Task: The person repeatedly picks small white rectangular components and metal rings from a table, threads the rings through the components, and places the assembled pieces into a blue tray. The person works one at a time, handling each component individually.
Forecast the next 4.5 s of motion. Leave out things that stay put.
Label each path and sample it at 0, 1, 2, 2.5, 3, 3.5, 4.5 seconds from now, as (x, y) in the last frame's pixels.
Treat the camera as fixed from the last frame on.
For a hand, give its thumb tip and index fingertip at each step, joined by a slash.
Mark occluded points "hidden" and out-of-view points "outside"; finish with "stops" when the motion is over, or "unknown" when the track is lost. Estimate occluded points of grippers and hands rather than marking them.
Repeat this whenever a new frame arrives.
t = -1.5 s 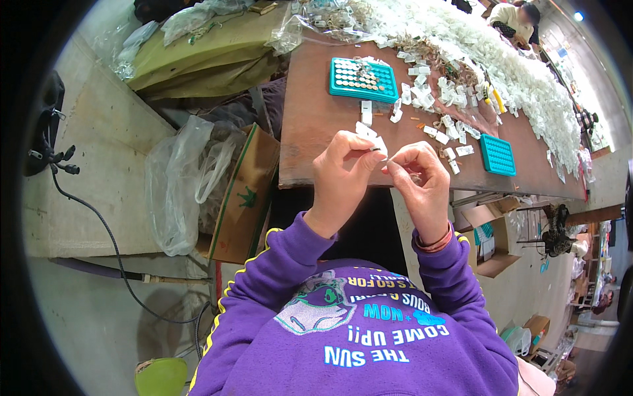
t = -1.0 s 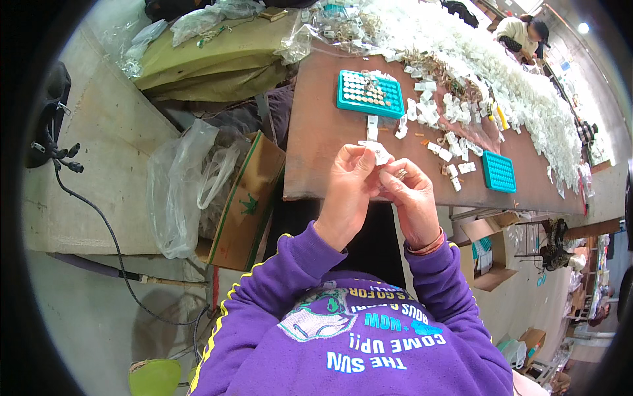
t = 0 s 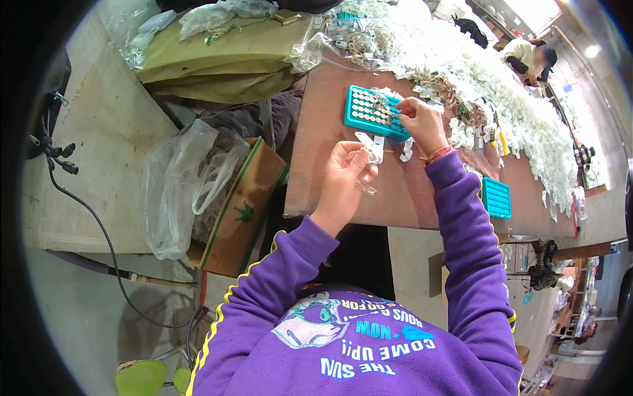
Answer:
white hinged plastic case with wire: (369, 148) (378, 151) (373, 150) (374, 150) (375, 150) (380, 157) (377, 155)
right hand: (399, 115)/(401, 109) (385, 164)/(385, 158) (393, 124)/(389, 115) (389, 122)/(387, 119) (397, 134)/(394, 130) (390, 157)/(388, 151) (395, 155)/(392, 135)

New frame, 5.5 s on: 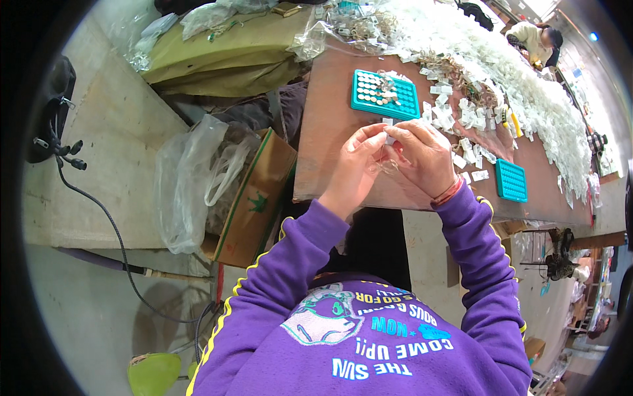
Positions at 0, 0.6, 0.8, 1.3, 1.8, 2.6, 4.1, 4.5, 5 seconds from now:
white hinged plastic case with wire: (390, 139) (387, 141) (380, 132) (381, 131) (382, 133) (375, 131) (383, 135) (386, 136) (391, 141)
left hand: (377, 135)/(385, 129) (376, 134)/(384, 129) (366, 130)/(373, 120) (370, 132)/(376, 119) (370, 132)/(374, 119) (360, 128)/(366, 117) (371, 130)/(376, 123) (374, 132)/(379, 125) (377, 133)/(384, 129)
right hand: (391, 148)/(391, 132) (392, 153)/(394, 132) (393, 160)/(396, 136) (390, 180)/(393, 159) (403, 168)/(396, 147) (396, 168)/(387, 147) (401, 153)/(399, 143) (400, 153)/(401, 143) (400, 152)/(403, 133)

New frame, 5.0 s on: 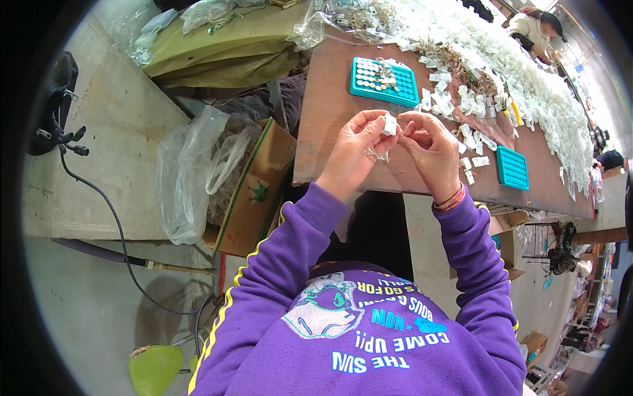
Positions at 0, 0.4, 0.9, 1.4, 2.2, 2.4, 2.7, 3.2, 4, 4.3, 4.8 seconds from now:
white hinged plastic case with wire: (390, 125) (380, 118) (394, 130) (396, 134) (397, 136) (396, 138) (404, 144) hidden hidden hidden hidden
white hinged plastic case: (383, 155) (383, 155) (383, 155) (383, 155) (383, 155) (383, 155) (383, 155) (383, 155) (368, 152) (357, 117) (362, 133)
left hand: (375, 117)/(383, 114) (364, 113)/(376, 110) (382, 120)/(392, 118) (386, 125)/(397, 122) (388, 126)/(396, 125) (387, 130)/(395, 128) (403, 151)/(407, 147) (404, 80)/(410, 62) (360, 148)/(361, 141) (360, 125)/(359, 117) (389, 132)/(395, 126)
right hand: (399, 136)/(402, 117) (397, 137)/(401, 133) (409, 129)/(413, 127) (411, 135)/(412, 130) (410, 137)/(411, 134) (409, 146)/(410, 139) (423, 142)/(427, 137) (467, 198)/(464, 197) (457, 130)/(454, 127) (456, 125)/(453, 117) (407, 173)/(405, 164)

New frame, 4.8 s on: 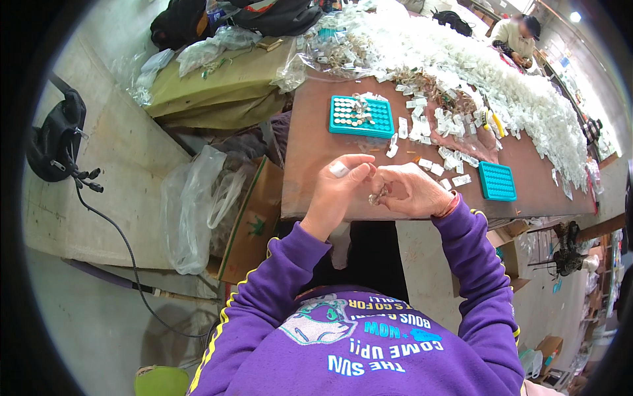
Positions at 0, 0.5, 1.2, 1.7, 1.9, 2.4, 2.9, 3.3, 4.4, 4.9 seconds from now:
white hinged plastic case: (338, 169) (334, 180) (352, 178) (364, 188) (372, 202) (367, 185) (383, 208) (369, 189) (368, 196) (372, 193)
small coil of metal wire: (377, 196) (376, 190) (381, 213) (370, 235) (379, 247) (383, 230) (384, 254) (386, 230) (387, 240) (377, 240)
left hand: (363, 165)/(371, 158) (361, 173)/(361, 163) (360, 187)/(362, 173) (365, 204)/(360, 187) (372, 224)/(365, 203) (374, 203)/(363, 193) (379, 230)/(373, 213) (377, 206)/(365, 195) (379, 217)/(363, 205) (370, 209)/(362, 202)
right hand: (383, 201)/(381, 193) (383, 192)/(384, 176) (377, 187)/(371, 187) (374, 206)/(370, 206) (376, 221)/(378, 217) (380, 205)/(379, 203) (384, 227)/(388, 214) (383, 206)/(382, 205) (383, 214)/(385, 214) (381, 205)/(375, 215)

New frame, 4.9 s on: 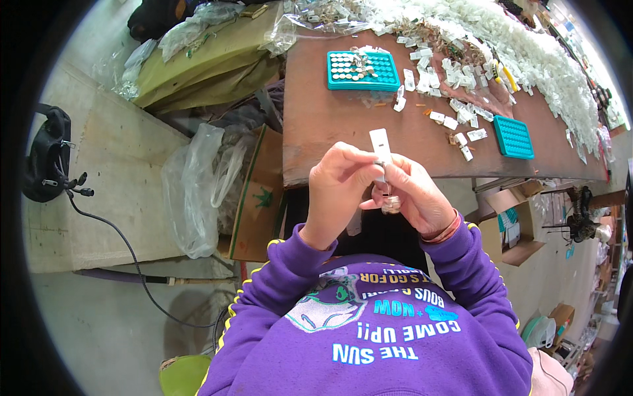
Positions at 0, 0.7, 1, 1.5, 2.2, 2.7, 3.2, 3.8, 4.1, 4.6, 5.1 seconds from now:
white hinged plastic case: (381, 150) (361, 150) (357, 147) (364, 149) (341, 118) (349, 103) (354, 102) (360, 102) (361, 102) (364, 107) (355, 104)
small coil of metal wire: (391, 204) (411, 167) (400, 179) (391, 197) (367, 141) (365, 144) (364, 141) (367, 141) (367, 144) (368, 147) (363, 142)
left hand: (380, 170)/(371, 162) (367, 152)/(355, 154) (359, 147)/(352, 150) (370, 160)/(355, 154) (333, 119)/(339, 120) (341, 106)/(344, 105) (344, 106)/(350, 104) (353, 107)/(354, 107) (354, 107)/(355, 108) (352, 108)/(357, 110) (344, 104)/(350, 105)
right hand: (392, 163)/(387, 176) (398, 175)/(399, 170) (386, 189)/(387, 185) (381, 177)/(383, 175) (380, 131)/(379, 121) (380, 76)/(386, 74) (376, 68)/(374, 64) (370, 107)/(368, 103) (372, 111)/(366, 105) (370, 106)/(367, 102) (369, 98)/(363, 88)

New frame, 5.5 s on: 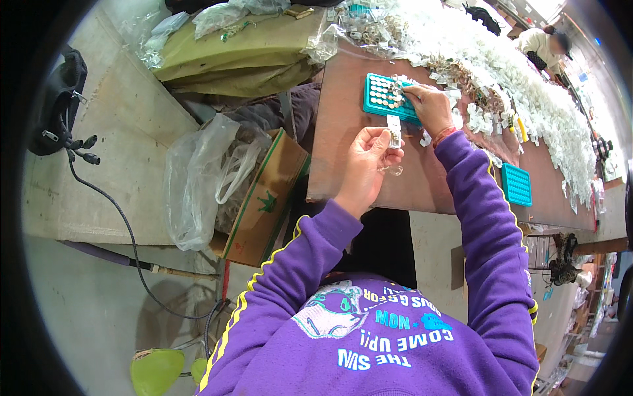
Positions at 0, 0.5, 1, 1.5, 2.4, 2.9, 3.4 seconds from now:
white hinged plastic case: (394, 132) (395, 132) (398, 134) (401, 141) (409, 153) (407, 160) (405, 156)
small coil of metal wire: (392, 169) (392, 171) (392, 172) (393, 174) (395, 189) (389, 191) (397, 185)
left hand: (384, 131)/(388, 132) (385, 131)/(389, 134) (389, 135)/(391, 135) (393, 138)/(394, 139) (397, 148)/(406, 147) (396, 148)/(408, 151) (393, 145)/(409, 142)
right hand: (408, 94)/(407, 90) (411, 90)/(410, 87) (415, 135)/(410, 126) (409, 141)/(406, 128) (413, 137)/(412, 131) (417, 154)/(418, 147) (408, 167)/(412, 154)

